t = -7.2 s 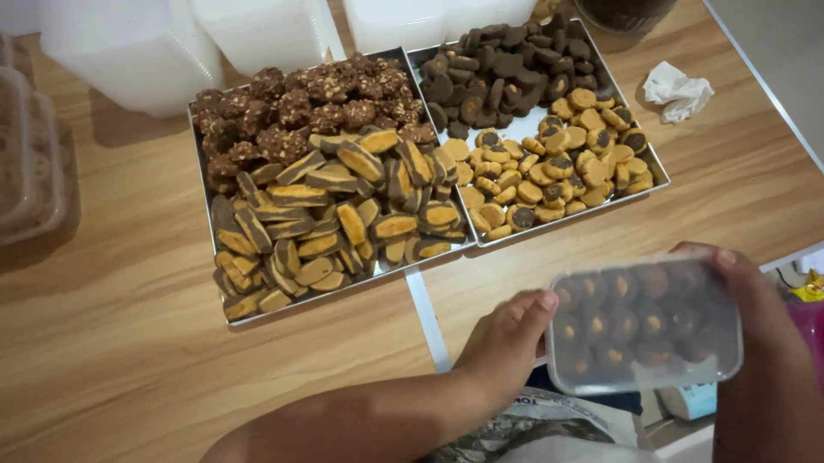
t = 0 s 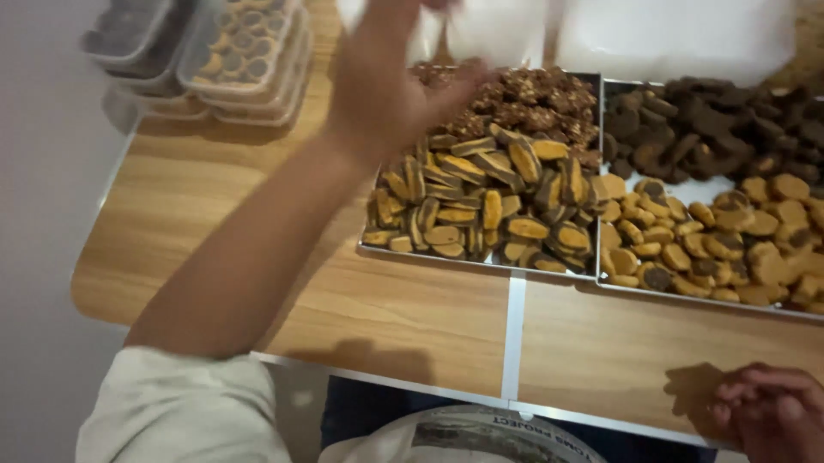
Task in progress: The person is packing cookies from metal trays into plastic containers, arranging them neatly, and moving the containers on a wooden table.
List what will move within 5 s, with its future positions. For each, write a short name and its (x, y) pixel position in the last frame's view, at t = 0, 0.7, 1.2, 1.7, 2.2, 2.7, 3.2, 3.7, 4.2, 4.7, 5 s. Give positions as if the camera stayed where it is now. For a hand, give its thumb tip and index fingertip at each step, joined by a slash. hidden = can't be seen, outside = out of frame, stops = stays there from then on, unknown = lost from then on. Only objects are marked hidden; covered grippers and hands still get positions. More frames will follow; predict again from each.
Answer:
open clear plastic container: hidden (569, 322) (574, 303) (576, 303) (577, 295) (588, 302) (579, 299) (584, 302) stops
left hand: (516, 99)/(486, 46) (513, 378)/(477, 323) (521, 360)/(479, 313) (531, 361)/(486, 314) (513, 429)/(482, 356) (681, 374)/(673, 411) (641, 357)/(677, 388) (644, 361)/(677, 396) (650, 360)/(655, 334) stops
right hand: (789, 406)/(752, 381) (766, 399)/(738, 376) (757, 390)/(733, 373) (684, 307)/(674, 256) (656, 279)/(647, 238) (668, 267)/(643, 247) (653, 258)/(639, 243) (710, 108)/(714, 100) (680, 112)/(670, 88) (699, 115)/(683, 91) (757, 122)/(754, 114)

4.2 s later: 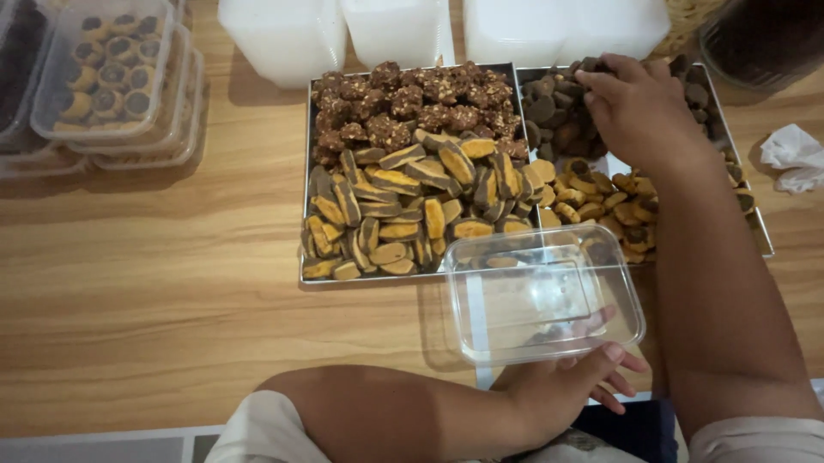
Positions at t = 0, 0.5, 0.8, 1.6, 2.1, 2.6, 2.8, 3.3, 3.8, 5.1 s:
round chocolate-centered cookie: hidden hidden hidden hidden (614, 173) (472, 276) (469, 272) stops
round chocolate-centered cookie: hidden hidden hidden hidden hidden hidden hidden hidden (574, 170) (502, 263)
left hand: (614, 342)/(611, 310) (616, 342)/(610, 308) (616, 344)/(612, 309) (612, 342)/(607, 308) (615, 341)/(632, 354) (619, 347)/(630, 370) (618, 348)/(632, 377) (618, 342)/(630, 334) (617, 342)/(619, 314) (621, 344)/(634, 339)
right hand: (593, 95)/(580, 73) (610, 96)/(592, 75) (660, 97)/(656, 90) (691, 199)/(658, 182) (625, 184)/(616, 171) (480, 279)/(460, 267) (480, 279)/(470, 267) (610, 164)/(598, 150) (579, 187)/(572, 182) (565, 230)/(556, 229)

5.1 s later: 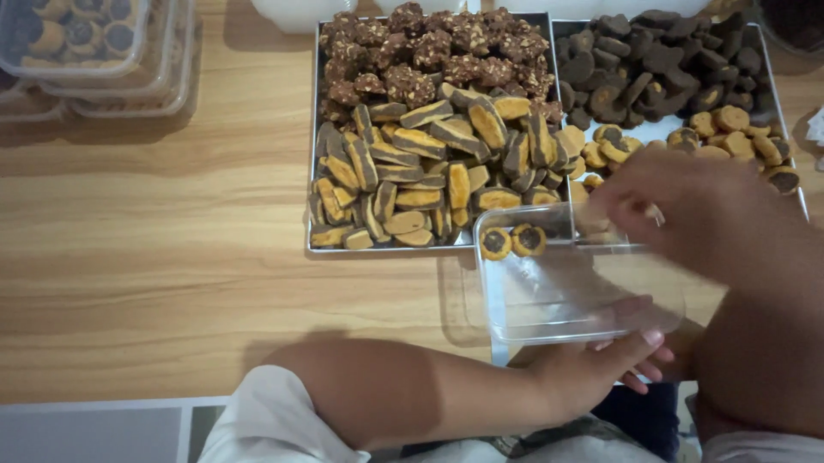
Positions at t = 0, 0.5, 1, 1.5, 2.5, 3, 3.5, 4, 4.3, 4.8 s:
round chocolate-centered cookie: hidden (607, 136) (606, 137) (575, 233) (561, 238) stops
round chocolate-centered cookie: hidden hidden hidden (607, 136) (607, 136) (607, 136) (607, 145) (638, 176) (602, 243) (593, 238)
left hand: (654, 332)/(662, 325) (648, 330)/(646, 300) (652, 331)/(649, 301) (652, 334)/(657, 322) (649, 330)/(647, 300) (648, 331)/(645, 302) (650, 333)/(646, 302) (650, 332)/(649, 302) (653, 333)/(661, 338) (651, 334)/(650, 305)
right hand: (606, 209)/(597, 207) (613, 157)/(611, 137) (618, 142)/(613, 130) (592, 246)/(581, 244) (638, 140)/(631, 128) (622, 147)/(606, 119) (614, 152)/(606, 121) (648, 194)/(638, 169) (626, 249)/(598, 227) (648, 161)/(638, 150)

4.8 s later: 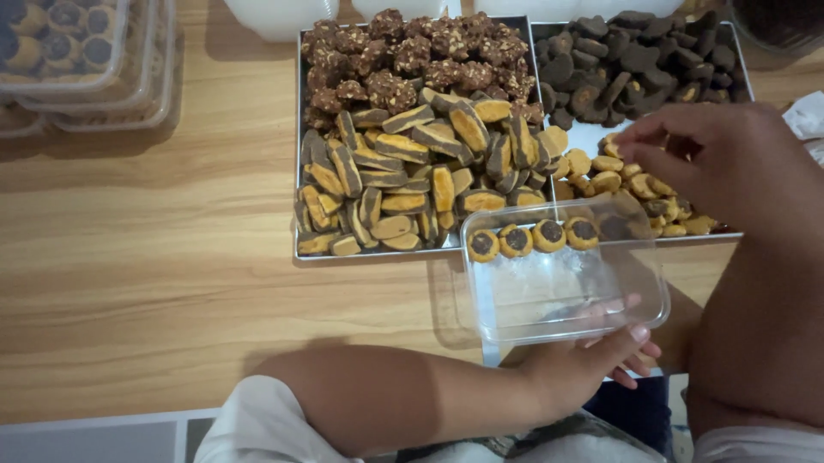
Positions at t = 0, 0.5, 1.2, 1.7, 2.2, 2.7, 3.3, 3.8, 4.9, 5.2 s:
round chocolate-centered cookie: hidden hidden (567, 143) (543, 214) (491, 287) (484, 280) stops
left hand: (639, 326)/(639, 298) (638, 326)/(635, 295) (638, 327)/(637, 296) (641, 328)/(654, 330) (643, 327)/(657, 354) (642, 330)/(651, 330) (639, 325)/(634, 296) (639, 326)/(636, 297) (629, 346)/(652, 376) (630, 344)/(652, 380)
right hand: (630, 156)/(620, 145) (577, 153)/(554, 128) (568, 150)/(566, 131) (565, 214)/(549, 204) (500, 278)/(491, 278) (541, 261)/(520, 252) (572, 162)/(564, 145) (575, 161)/(566, 147) (530, 333)/(507, 331) (533, 338)/(497, 334)

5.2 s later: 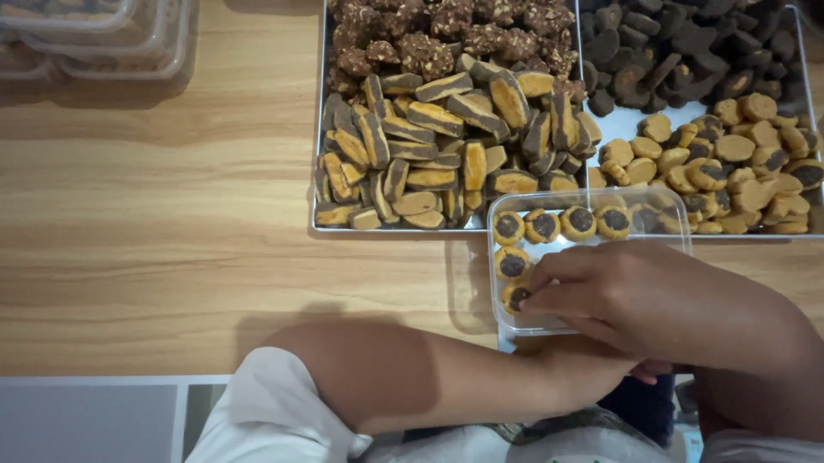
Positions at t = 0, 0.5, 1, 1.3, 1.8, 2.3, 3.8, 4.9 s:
round chocolate-centered cookie: hidden hidden hidden (613, 165) (576, 263) (547, 297) stops
round chocolate-centered cookie: hidden hidden hidden hidden (616, 145) (616, 145) (589, 194) (542, 260)
left hand: (652, 338)/(670, 375) (669, 322)/(673, 312) (669, 321)/(662, 291) (669, 322)/(663, 293) (671, 325)/(678, 328) (669, 326)/(677, 354) (666, 322)/(672, 318) (671, 326)/(675, 332)
right hand: (559, 325)/(520, 319) (622, 166)/(609, 164) (629, 158)/(620, 144) (622, 175)/(630, 167) (602, 269)/(564, 253) (553, 298)/(535, 294) (608, 207)/(593, 191) (565, 276)/(560, 285)

